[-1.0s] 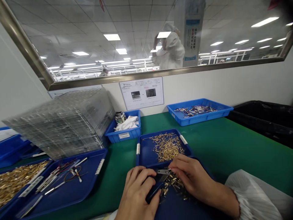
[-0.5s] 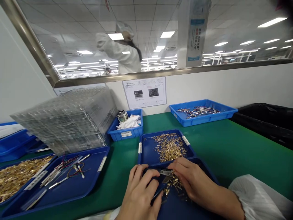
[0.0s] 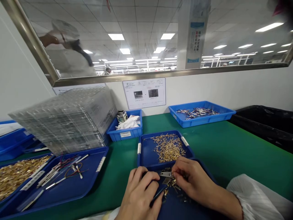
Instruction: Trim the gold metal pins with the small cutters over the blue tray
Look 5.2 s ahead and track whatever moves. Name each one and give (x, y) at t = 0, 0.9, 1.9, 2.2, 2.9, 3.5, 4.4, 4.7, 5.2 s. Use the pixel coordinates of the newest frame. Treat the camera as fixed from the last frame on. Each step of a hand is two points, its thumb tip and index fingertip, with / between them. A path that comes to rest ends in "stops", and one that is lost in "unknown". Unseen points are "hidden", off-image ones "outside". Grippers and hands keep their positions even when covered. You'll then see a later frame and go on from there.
small blue-handled cutters: (162, 182) (164, 187) (155, 174) (158, 178) (161, 184) (163, 183) (166, 189) (161, 181) (157, 178)
gold metal pin: hidden hidden hidden (168, 173) (173, 176) (176, 174) hidden hidden hidden
left hand: (160, 189)/(162, 191) (163, 193)/(165, 196) (152, 181)/(152, 183) (154, 185)/(156, 187) (160, 191)/(161, 193) (160, 191)/(163, 194) (164, 196)/(165, 199) (157, 188)/(159, 189) (154, 184)/(155, 186)
right hand: (178, 174)/(177, 180) (180, 180)/(181, 185) (174, 187)/(171, 191) (176, 173)/(169, 180) (176, 172)/(174, 179) (182, 176)/(181, 182) (181, 180)/(183, 187) (189, 169)/(182, 165) (177, 178)/(173, 183)

